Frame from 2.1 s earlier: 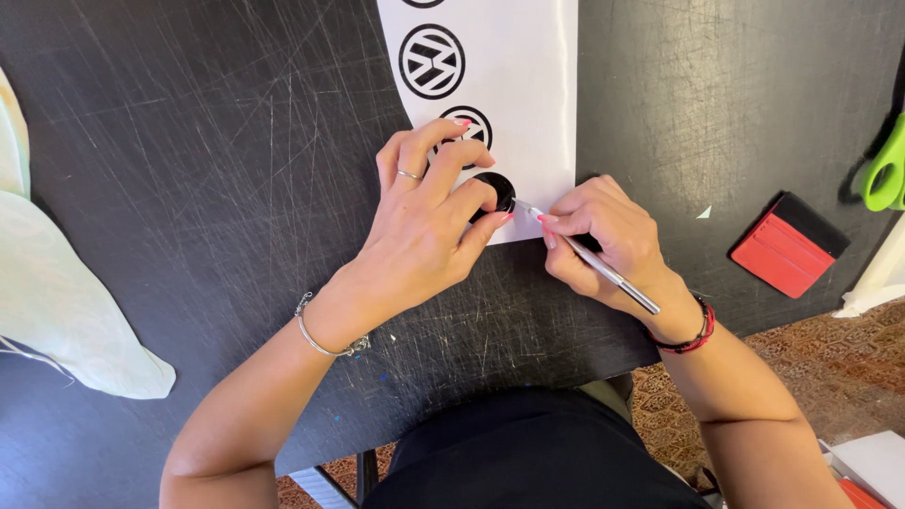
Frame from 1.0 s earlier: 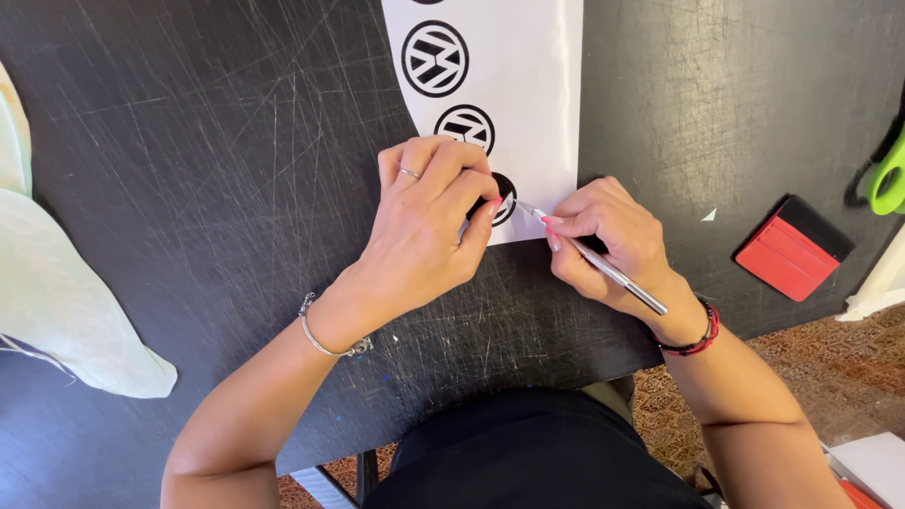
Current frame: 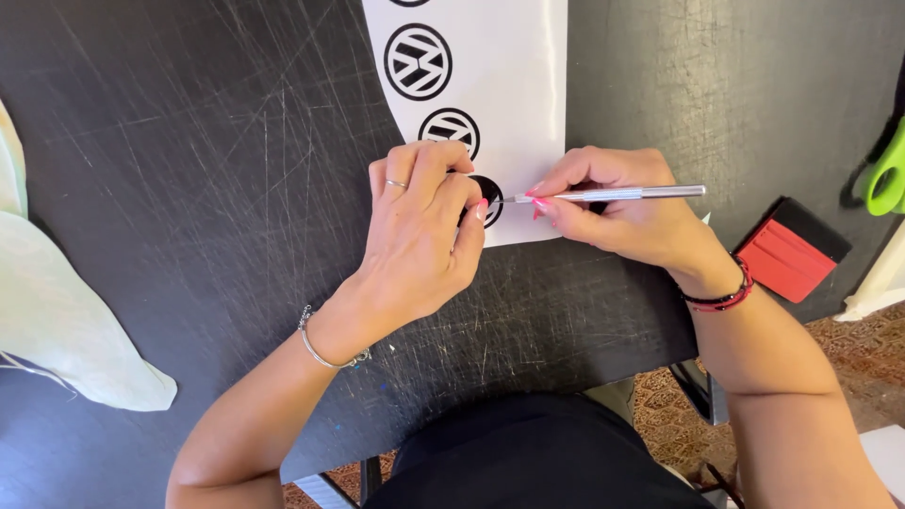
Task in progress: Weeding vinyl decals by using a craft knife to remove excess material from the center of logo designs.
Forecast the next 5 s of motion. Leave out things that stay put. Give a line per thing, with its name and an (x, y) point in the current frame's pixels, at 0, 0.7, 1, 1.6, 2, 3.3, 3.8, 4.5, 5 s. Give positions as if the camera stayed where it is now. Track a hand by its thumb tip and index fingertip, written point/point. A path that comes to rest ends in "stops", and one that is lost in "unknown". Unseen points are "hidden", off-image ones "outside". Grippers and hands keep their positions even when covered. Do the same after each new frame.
silver craft knife: (601, 195) (596, 204) (597, 207) (598, 211) (599, 207) (570, 250) (576, 247) (566, 254) (560, 254)
left hand: (473, 202)/(470, 210) (480, 203)/(472, 214) (476, 201)/(470, 209) (448, 192)/(451, 204) (446, 191)/(451, 204) (466, 193)/(455, 203) (461, 190)/(450, 206) (465, 186)/(451, 194) (459, 157)/(453, 179)
right hand: (541, 204)/(537, 199) (537, 206)/(536, 204) (537, 208)/(534, 205) (536, 212)/(537, 206) (539, 208)/(536, 200) (519, 227)/(537, 232) (527, 227)/(536, 230) (514, 233)/(525, 236) (512, 235)/(523, 238)

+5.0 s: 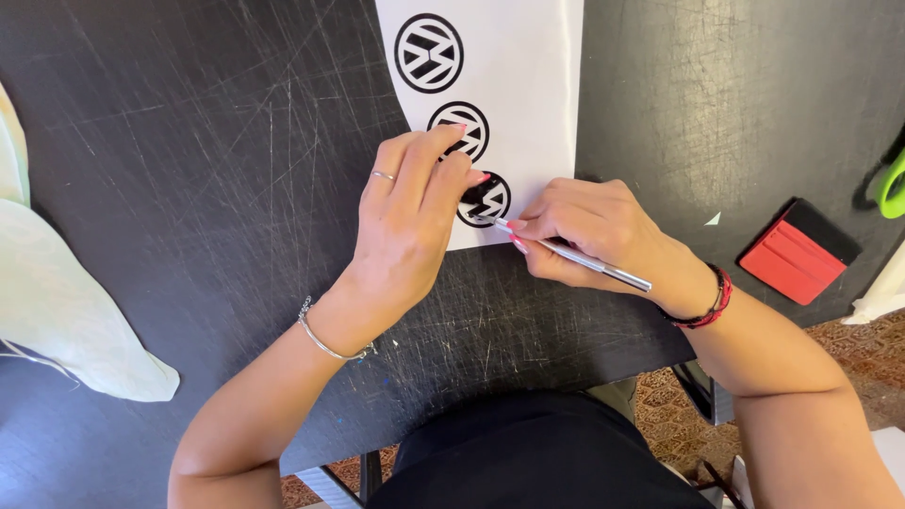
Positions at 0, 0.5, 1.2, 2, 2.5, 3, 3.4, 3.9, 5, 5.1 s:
silver craft knife: (567, 253) (587, 236) (579, 234) (583, 234) (587, 232) (545, 245) (586, 222) (563, 249) stops
left hand: (466, 153)/(460, 175) (453, 178)/(472, 155) (454, 180)/(472, 164) (436, 174)/(467, 163) (428, 170)/(464, 159) (424, 164)/(460, 157) (428, 160)/(458, 152) (441, 167)/(463, 156) stops
right hand: (518, 232)/(529, 236) (536, 217)/(545, 220) (534, 208)/(547, 219) (538, 206)/(551, 220) (543, 206)/(548, 216) (520, 216)/(501, 191) (547, 203)/(531, 180) (513, 230)/(524, 229) (511, 231)/(515, 228) (509, 231)/(516, 226)

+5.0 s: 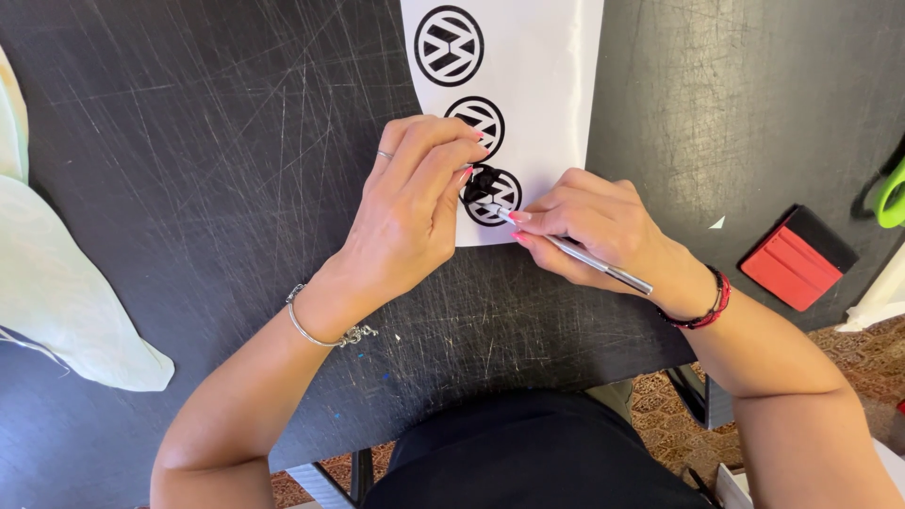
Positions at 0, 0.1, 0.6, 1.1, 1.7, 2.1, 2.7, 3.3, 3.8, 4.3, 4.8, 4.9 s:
silver craft knife: (567, 247) (566, 247) (564, 245) (565, 247) (565, 248) (565, 246) (568, 244) (567, 244) (568, 241) (565, 245) (541, 256) (552, 255)
left hand: (454, 163)/(480, 154) (455, 162)/(479, 154) (455, 160)/(480, 151) (465, 162)/(478, 150) (488, 151)/(471, 139) (472, 143)/(458, 130) (473, 149)/(467, 136) (474, 157)/(463, 207) (460, 160)/(448, 215) (470, 159)/(443, 215) (439, 145)/(460, 168) (441, 146)/(461, 160)
right hand: (521, 229)/(525, 226) (518, 229)/(526, 224) (516, 219)/(530, 225) (517, 218)/(531, 224) (518, 218)/(536, 226) (518, 218)/(533, 226) (518, 218)/(536, 226) (521, 216)/(534, 223) (520, 214)/(538, 221) (528, 237)/(517, 212) (512, 227)/(510, 203) (526, 229)/(519, 206)

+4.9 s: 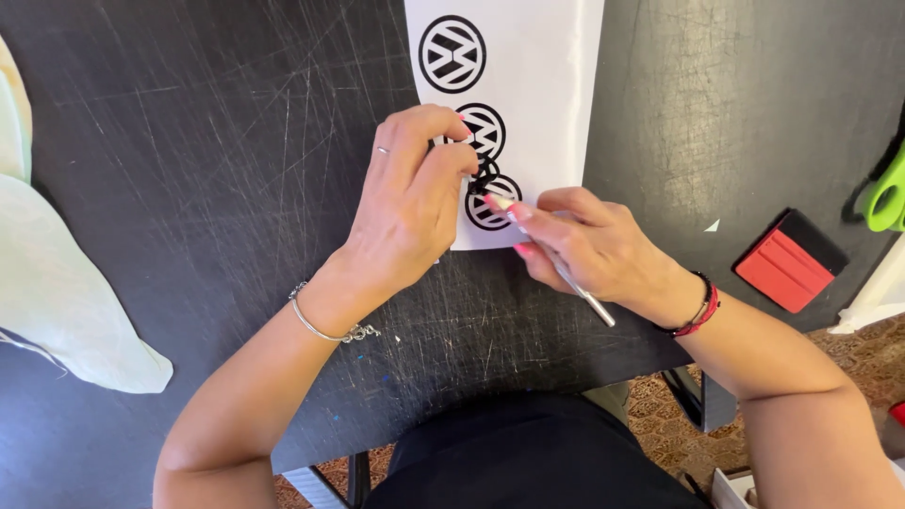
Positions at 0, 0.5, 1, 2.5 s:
silver craft knife: (553, 259) (542, 259) (542, 256) outside
black vinyl scrap: (484, 170) (460, 174) (449, 141) outside
left hand: (446, 151)/(465, 165) (428, 153)/(459, 171) (414, 140)/(408, 109) (449, 294)/(457, 277)
right hand: (527, 234)/(521, 211) (522, 231)/(518, 205) (522, 221)/(519, 198) outside

